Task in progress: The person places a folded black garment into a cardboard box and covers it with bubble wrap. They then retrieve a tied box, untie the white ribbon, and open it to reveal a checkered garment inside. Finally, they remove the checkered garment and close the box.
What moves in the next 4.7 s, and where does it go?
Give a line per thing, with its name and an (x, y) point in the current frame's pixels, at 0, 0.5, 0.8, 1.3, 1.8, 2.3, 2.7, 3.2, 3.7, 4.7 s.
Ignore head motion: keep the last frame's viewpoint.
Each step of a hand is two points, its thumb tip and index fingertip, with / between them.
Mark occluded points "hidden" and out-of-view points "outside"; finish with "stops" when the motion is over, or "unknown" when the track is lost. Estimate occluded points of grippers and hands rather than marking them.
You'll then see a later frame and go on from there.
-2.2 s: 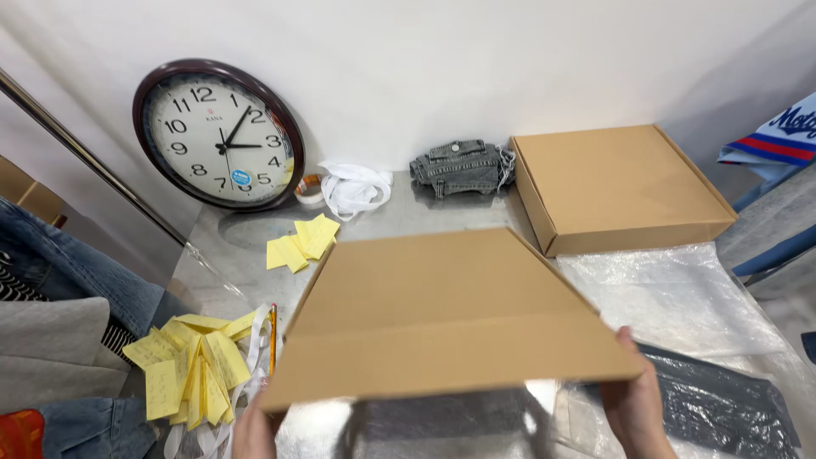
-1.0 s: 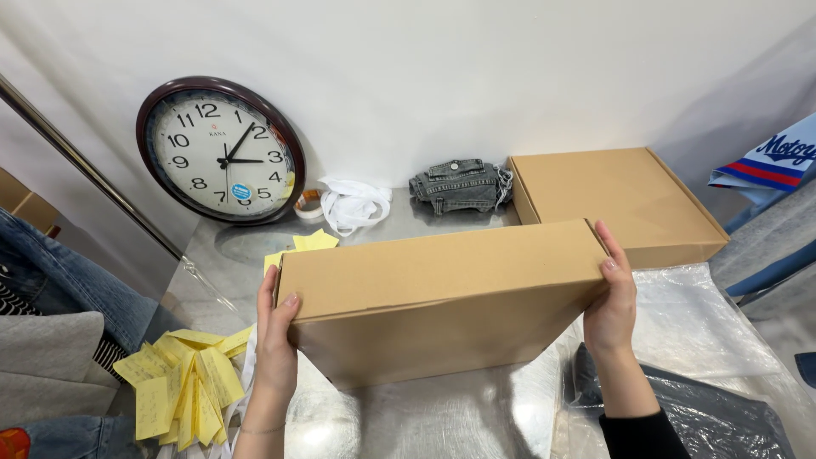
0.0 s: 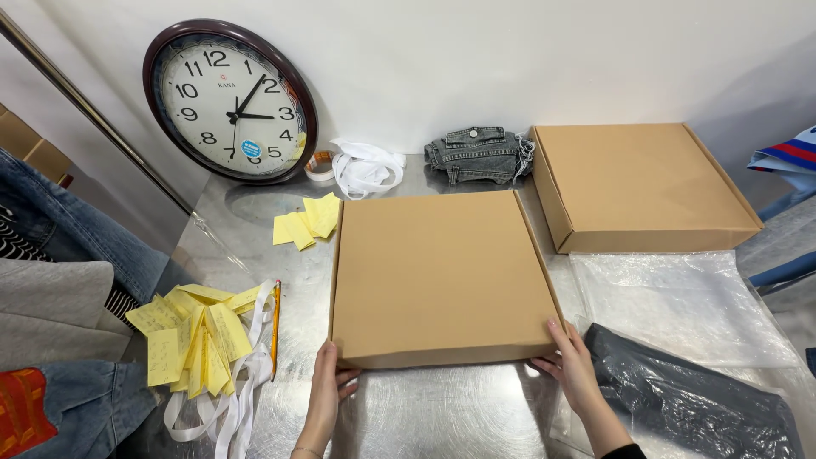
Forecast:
brown cardboard box: (440, 278) (521, 227) (642, 178) (657, 165) (657, 170) (653, 171) (656, 161) stops
folded black garment: (691, 395) (691, 395) (691, 395) (691, 395) (691, 395) (691, 395) (689, 395) (529, 362) (449, 336) (459, 248)
clear plastic zip bag: (676, 408) (676, 408) (676, 408) (676, 408) (676, 408) (676, 408) (677, 423) (520, 393) (452, 368) (456, 310)
left hand: (330, 345)/(337, 339) (401, 317)/(401, 308) (538, 224)/(526, 216) (606, 190)/(567, 191) (589, 191)/(562, 200) (592, 227)/(566, 238) (589, 384)/(573, 390) (435, 392)/(435, 393) (430, 438)/(430, 406) (452, 238)/(449, 212)
right hand: (553, 324)/(556, 318) (692, 290)/(682, 286) outside/(795, 230) (709, 210)/(711, 219) (708, 210)/(706, 219) (712, 309)/(715, 299) (758, 453)/outside (581, 395)/(605, 390) (532, 343)/(528, 350) (527, 386)/(536, 392)

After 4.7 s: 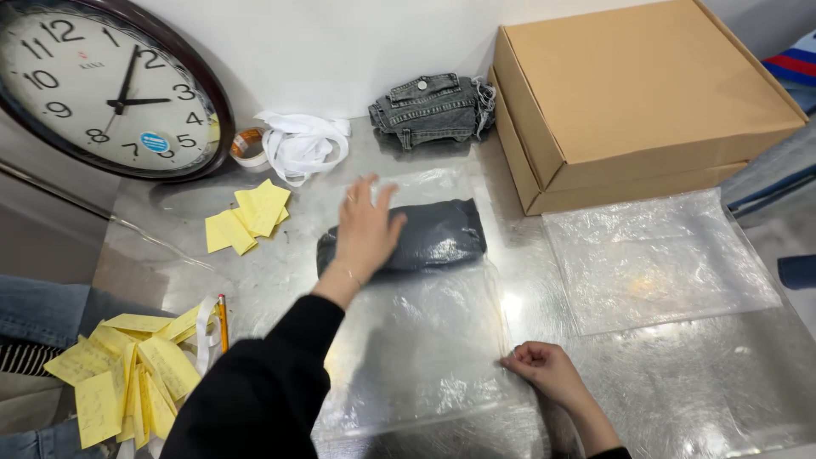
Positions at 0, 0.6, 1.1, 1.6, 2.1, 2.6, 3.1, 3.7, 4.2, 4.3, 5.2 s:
folded black garment: (408, 237) (401, 251) (401, 251) (401, 251) (401, 251) (401, 251) (401, 251) (391, 240) (496, 337) (540, 368) (480, 242)
clear plastic zip bag: (414, 306) (409, 306) (412, 306) (414, 309) (415, 306) (413, 308) (441, 312) (445, 283) (411, 336) (379, 338) (338, 301)
left hand: (403, 222)/(395, 191) (520, 400)/(516, 369) (523, 380)/(521, 375) (497, 394)/(492, 391) (334, 431)/(323, 431) (402, 414)/(396, 412) (468, 405)/(468, 404) (323, 318)/(326, 318) (272, 309)/(284, 297) (239, 311)/(257, 301) (440, 366)/(424, 309)
right hand: (503, 364)/(512, 369) (527, 363)/(524, 362) (535, 387)/(532, 382) (531, 389)/(529, 386) (532, 389)/(532, 387) (538, 390)/(530, 382) (420, 284)/(426, 276) (399, 233)/(394, 237) (490, 304)/(497, 293) (540, 333)/(538, 324) (505, 218)/(494, 217)

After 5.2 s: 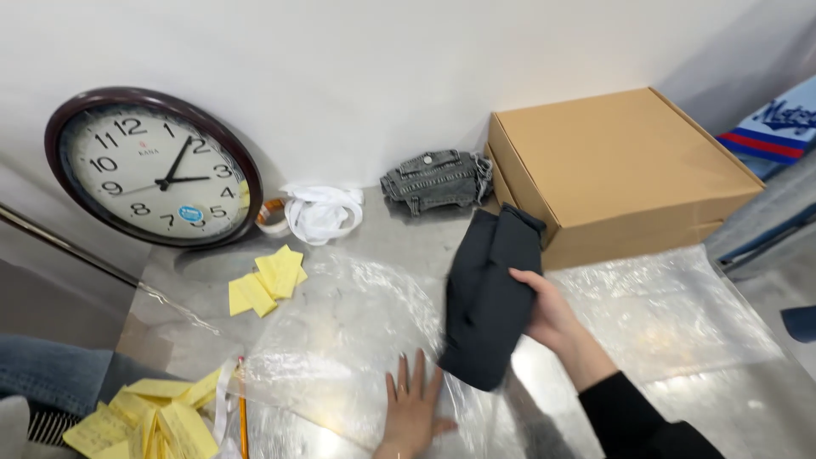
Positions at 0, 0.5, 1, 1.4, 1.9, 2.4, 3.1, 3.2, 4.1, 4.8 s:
folded black garment: (491, 296) (447, 216) (440, 213) stops
clear plastic zip bag: (357, 357) (366, 353) (374, 349) (384, 370) (381, 372) (413, 386) (397, 370) (395, 368) (400, 375) (432, 388)
right hand: (511, 273)/(501, 273) (445, 208)/(443, 217) (470, 232)/(472, 243) (514, 378)/(521, 378) outside/(430, 421) (526, 386)/(529, 354) (538, 457)/(536, 450) (532, 447)/(524, 438) (566, 364)/(561, 356) (465, 443)/(468, 399)

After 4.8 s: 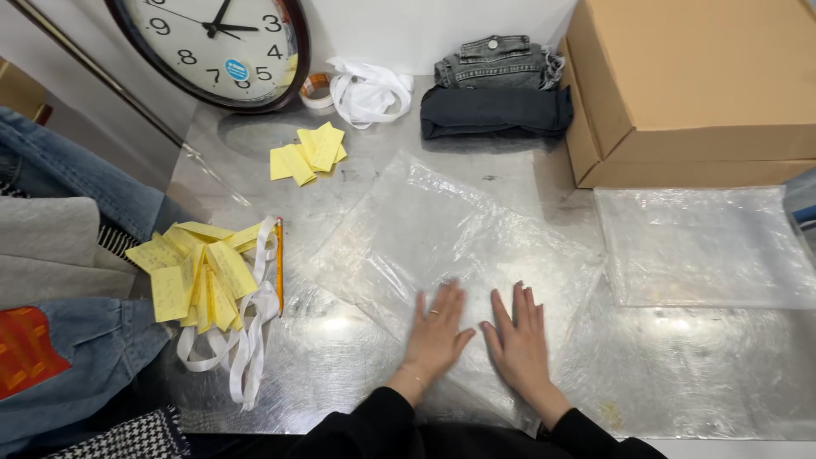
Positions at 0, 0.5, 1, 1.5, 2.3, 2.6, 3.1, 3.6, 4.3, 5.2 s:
clear plastic zip bag: (459, 274) (463, 277) (460, 264) (464, 247) (456, 273) (458, 268) (498, 282) (498, 300) (497, 307) (498, 299)
left hand: (478, 329)/(465, 289) (351, 275)/(334, 248) (521, 253)/(524, 223) (454, 179)/(454, 157) (349, 271)/(321, 252) (341, 257)/(334, 258) (547, 331)/(556, 306) (506, 297)/(501, 272) (485, 253)/(475, 225) (484, 279)/(470, 240)
right hand: (483, 325)/(493, 289) (498, 319)/(511, 283) (527, 250)/(542, 222) (544, 264)/(565, 237) (546, 257)/(556, 231) (496, 314)/(492, 299) (556, 285)/(521, 307) (541, 285)/(553, 308) (537, 306)/(554, 308) (468, 232)/(460, 212)

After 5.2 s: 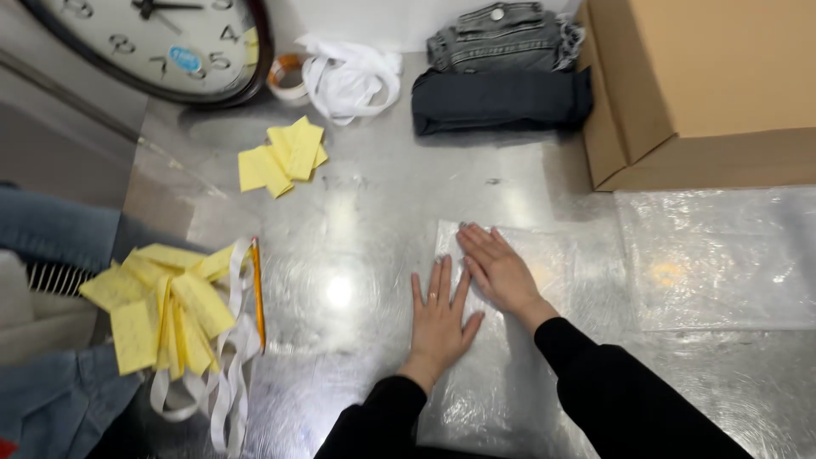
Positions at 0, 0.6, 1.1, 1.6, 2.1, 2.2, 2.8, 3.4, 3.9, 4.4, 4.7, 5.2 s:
clear plastic zip bag: (500, 338) (500, 342) (497, 356) (501, 353) (502, 322) (499, 324) (498, 335) (500, 346) (544, 411) (552, 326) (687, 298) (725, 259)
left hand: (483, 312)/(468, 267) (464, 434)/(446, 377) (466, 437)/(447, 371) (479, 291)/(472, 261) (480, 270)/(474, 236) (476, 269)/(459, 233) (445, 337)/(433, 351) (436, 330)/(426, 310) (437, 310)/(437, 306) (460, 262)/(451, 285) (573, 269)/(582, 252) (623, 245)/(620, 241)
right hand: (464, 260)/(456, 234) (424, 348)/(417, 311) (521, 388)/(528, 346) (495, 292)/(495, 255) (516, 261)/(530, 229) (533, 263)/(563, 227) (545, 345)/(558, 353) (538, 337)/(571, 285) (575, 356)/(546, 304) (659, 356)/(653, 305) outside (763, 331)/(807, 336)

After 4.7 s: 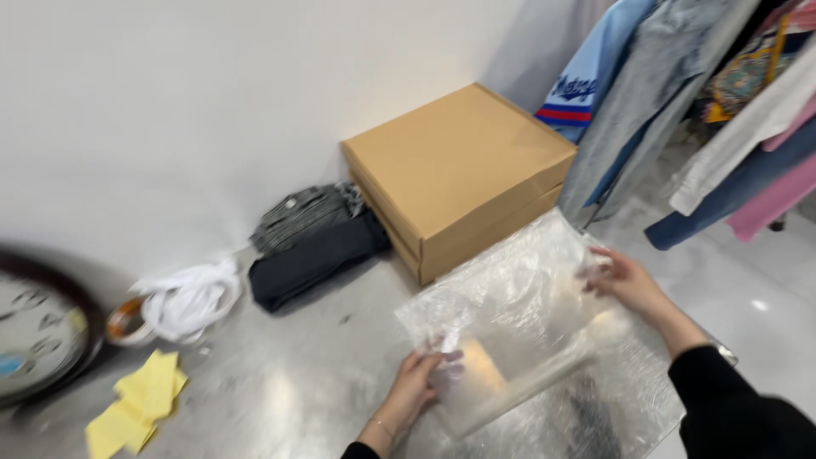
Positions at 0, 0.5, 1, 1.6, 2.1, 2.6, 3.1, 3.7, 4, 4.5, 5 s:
clear plastic zip bag: (516, 334) (533, 286) (538, 293) stops
left hand: (442, 355)/(446, 335) (479, 309)/(479, 305) (463, 311)/(448, 307) (321, 444)/(322, 426) outside outside outside unknown
right hand: (590, 282)/(586, 247) (589, 323)/(617, 309) (584, 322)/(601, 307) (555, 358)/(555, 335) outside outside outside outside unknown

